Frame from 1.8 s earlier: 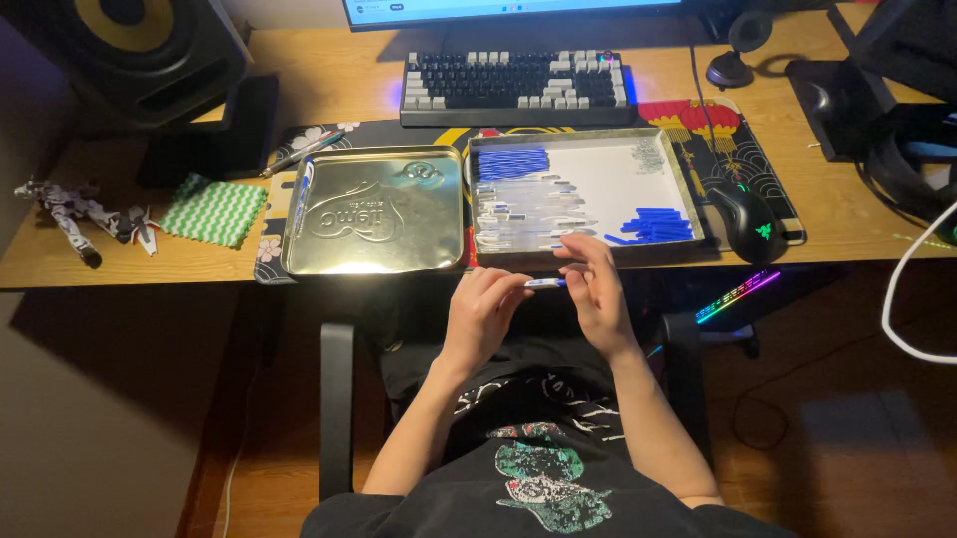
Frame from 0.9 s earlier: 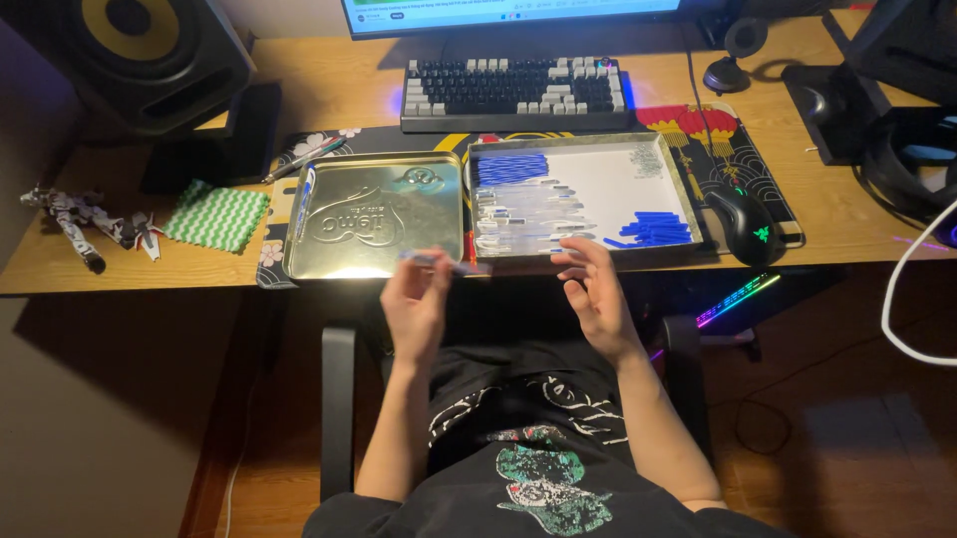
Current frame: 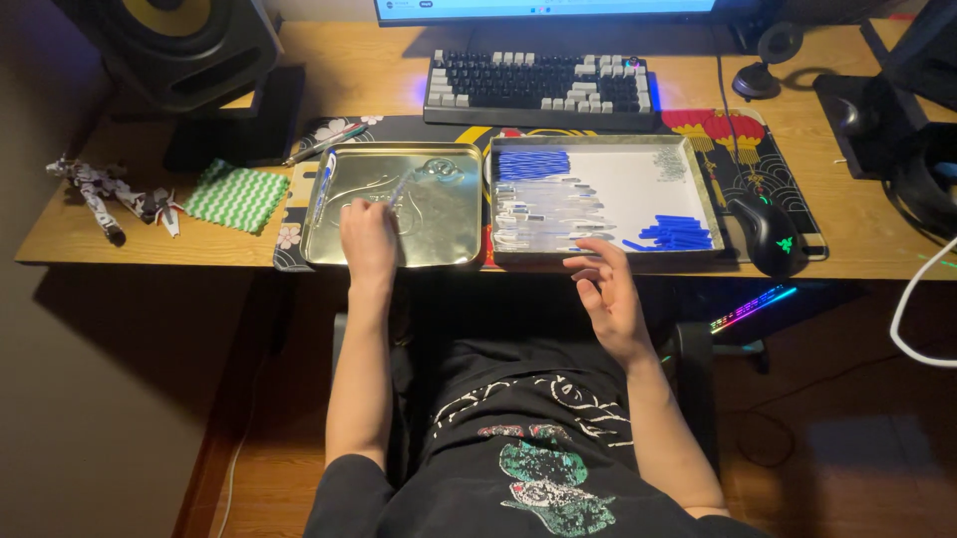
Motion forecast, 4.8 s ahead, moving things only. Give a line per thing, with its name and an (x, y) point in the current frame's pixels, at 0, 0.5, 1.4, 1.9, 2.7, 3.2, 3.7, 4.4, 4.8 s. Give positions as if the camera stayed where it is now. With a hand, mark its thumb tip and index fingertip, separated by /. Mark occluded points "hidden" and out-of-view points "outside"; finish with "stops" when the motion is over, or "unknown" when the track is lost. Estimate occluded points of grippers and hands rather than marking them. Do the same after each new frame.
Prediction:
clear pen with blue plunger: (398, 196) (328, 176) (329, 174) (329, 186) stops
clear pen barrel with white clip: hidden hidden hidden (567, 223) (537, 210) (533, 256) (530, 281) stops
left hand: (391, 214)/(391, 217) (333, 203)/(330, 211) (337, 196)/(327, 203) (370, 194)/(362, 187) (494, 210)/(501, 193) (541, 259)/(546, 248) (539, 283)/(543, 272) stops
right hand: (581, 282)/(586, 243) (577, 282)/(578, 246) (595, 220)/(592, 208) (574, 237)/(573, 224) (584, 215)/(578, 205) (620, 179)/(613, 174) (645, 185)/(646, 181) (654, 171)/(661, 171) (660, 159)/(666, 157)

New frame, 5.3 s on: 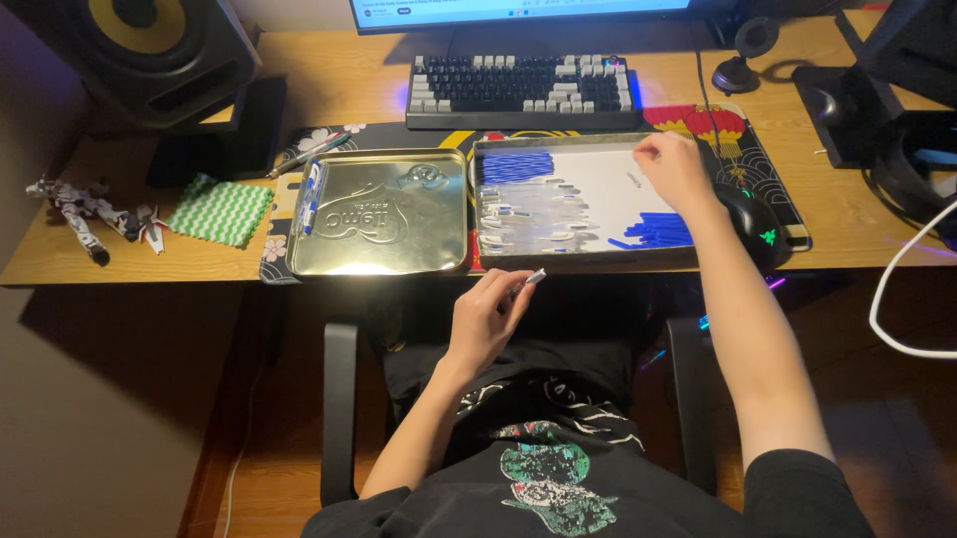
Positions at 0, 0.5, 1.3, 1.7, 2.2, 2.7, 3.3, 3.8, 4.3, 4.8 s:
thin blue ink refill: hidden hidden hidden hidden hidden hidden (534, 136) (605, 202) (565, 240) (560, 245)
right hand: (640, 155)/(637, 152) (639, 163)/(632, 149) (552, 279)/(546, 268) (544, 274)/(540, 265) (540, 170)/(539, 170) (544, 164)/(544, 158) (558, 148)/(557, 139) (603, 201)/(603, 192) (580, 223)/(581, 210) (585, 221)/(590, 209)

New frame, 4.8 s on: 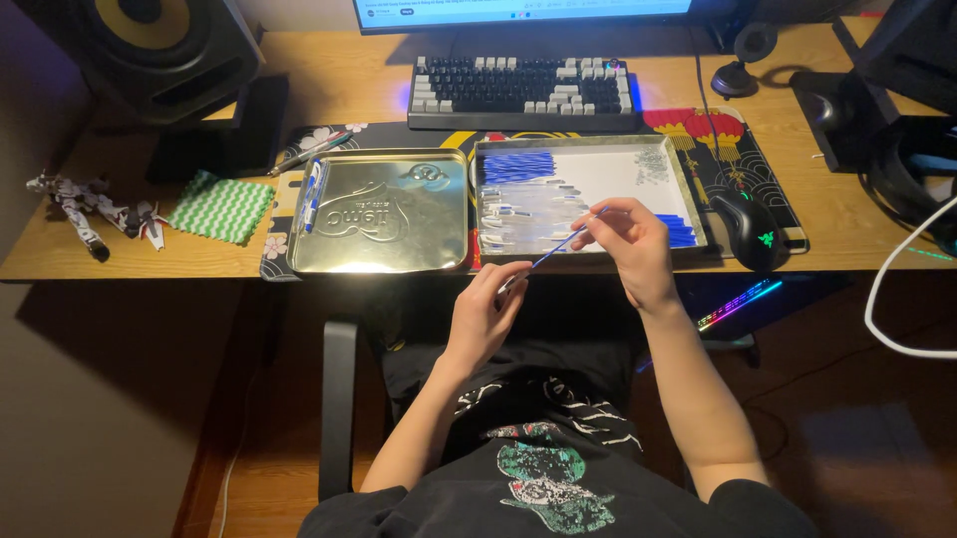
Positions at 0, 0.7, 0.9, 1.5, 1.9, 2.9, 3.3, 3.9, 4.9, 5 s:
clear pen barrel with white clip: (510, 282) (511, 282) (510, 280) (510, 281) (511, 282) (513, 288) (517, 298) stops
blue pen plunger: hidden hidden hidden hidden hidden (614, 220) (560, 289) stops
left hand: (524, 285)/(531, 266) (526, 287)/(520, 251) (526, 284)/(520, 251) (527, 284)/(528, 255) (528, 284)/(530, 256) (529, 289)/(539, 269) (540, 293)/(550, 283) (541, 294)/(547, 280) (547, 297)/(549, 288) (546, 299)/(548, 290)
right hand: (586, 221)/(591, 209) (637, 221)/(633, 216) (639, 225)/(636, 222) (645, 209)/(650, 215) (656, 208)/(660, 220) (623, 205)/(624, 205) (572, 278)/(570, 272) (571, 284)/(570, 280) stops

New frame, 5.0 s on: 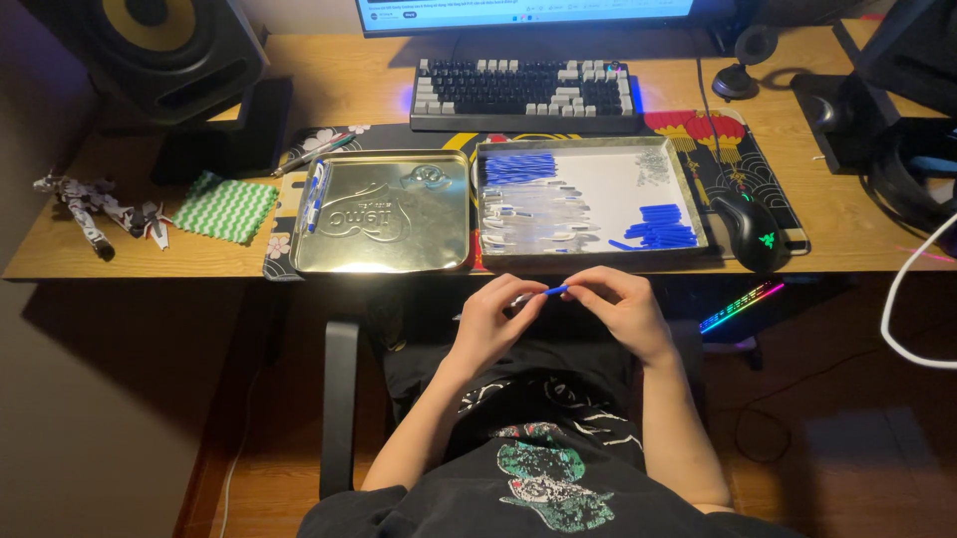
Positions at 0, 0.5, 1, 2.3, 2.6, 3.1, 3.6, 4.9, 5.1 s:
clear pen barrel with white clip: (523, 299) (525, 299) (530, 291) (520, 278) (547, 301) (525, 288) (538, 298) (327, 177) (325, 176)
left hand: (545, 299)/(547, 290) (546, 300)/(552, 285) (532, 292)/(538, 287) (524, 285)/(525, 276) (547, 305)/(549, 301) (532, 294)/(534, 286) (539, 301)/(544, 298) (337, 193)/(337, 200) (332, 191)/(326, 199)
right hand: (567, 290)/(562, 283) (555, 295)/(552, 290) (588, 277)/(575, 250) (608, 261)/(591, 252) (544, 294)/(539, 257) (574, 281)/(563, 254) (543, 315)/(545, 249) (582, 277)/(588, 237) (581, 277)/(586, 238)

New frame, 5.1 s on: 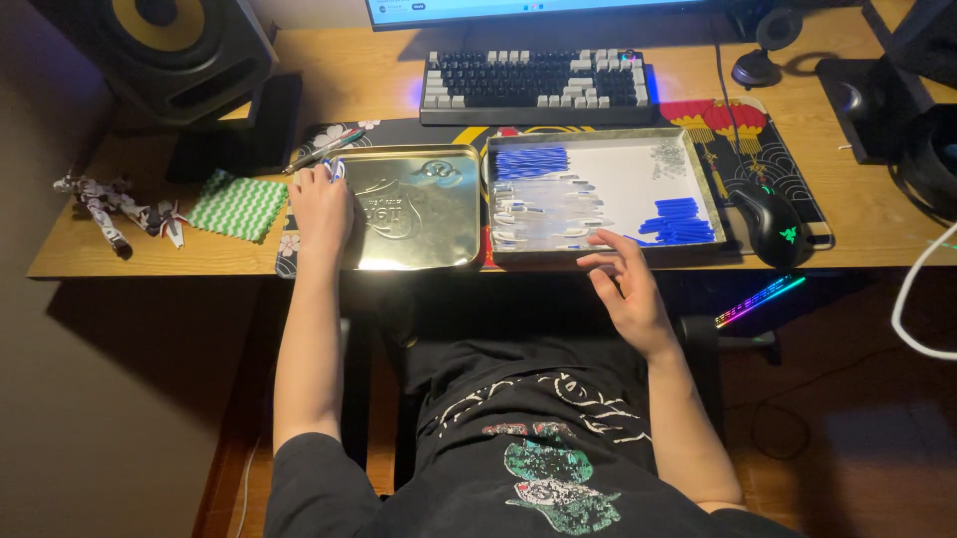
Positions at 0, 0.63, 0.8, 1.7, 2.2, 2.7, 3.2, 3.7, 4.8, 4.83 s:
clear pen barrel with white clip: hidden hidden hidden (487, 182) (509, 304) (527, 285) (536, 290) (533, 288) (524, 274) (526, 272)
small metal spring: hidden hidden hidden hidden hidden (659, 224) (561, 279) (555, 277) hidden hidden
left hand: (344, 186)/(338, 194) (424, 180)/(420, 174) (496, 190)/(497, 186) (488, 171)/(491, 166) (508, 262)/(516, 261) (548, 288)/(546, 274) (556, 296)/(559, 278) (551, 292)/(544, 255) (532, 280)/(537, 251) (532, 280)/(538, 252)
right hand: (595, 273)/(601, 233) (639, 252)/(630, 233) (641, 251)/(629, 238) (673, 173)/(669, 173) (669, 180)/(678, 181) (662, 223)/(658, 212) (560, 276)/(557, 272) (559, 278)/(554, 272) (548, 154)/(549, 144) (548, 155)/(549, 146)

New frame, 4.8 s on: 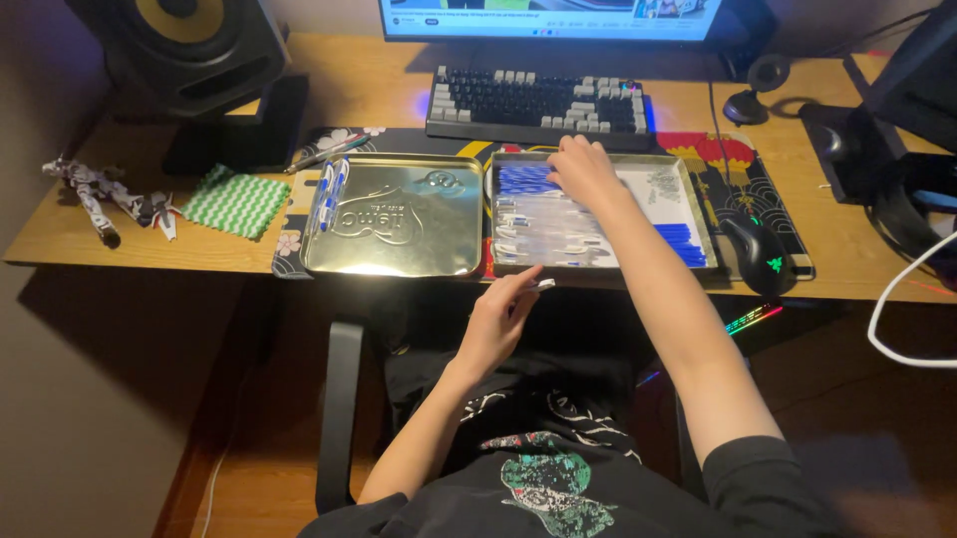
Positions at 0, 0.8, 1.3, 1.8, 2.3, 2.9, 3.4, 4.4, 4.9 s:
clear pen barrel with white clip: (531, 288) (522, 290) (525, 296) (526, 305) (528, 306) (528, 300) (532, 302) (538, 310) (535, 312)
thin blue ink refill: hidden (571, 153) (603, 263) (596, 280) (581, 285) hidden hidden hidden hidden
blue pen plunger: hidden hidden hidden hidden hidden hidden hidden (626, 283) (568, 297)
left hand: (536, 297)/(544, 269) (534, 299)/(543, 271) (537, 300)/(545, 278) (550, 309)/(556, 292) (551, 307)/(556, 292) (546, 302)/(551, 288) (550, 304)/(554, 289) (558, 314)/(561, 295) (560, 311)/(566, 296)
right hand: (550, 177)/(551, 168) (580, 176)/(571, 145) (593, 268)/(586, 243) (658, 262)/(608, 276) (628, 261)/(583, 276) (637, 227)/(634, 231) (660, 229)/(661, 231) (635, 275)/(631, 270) (572, 296)/(571, 285)

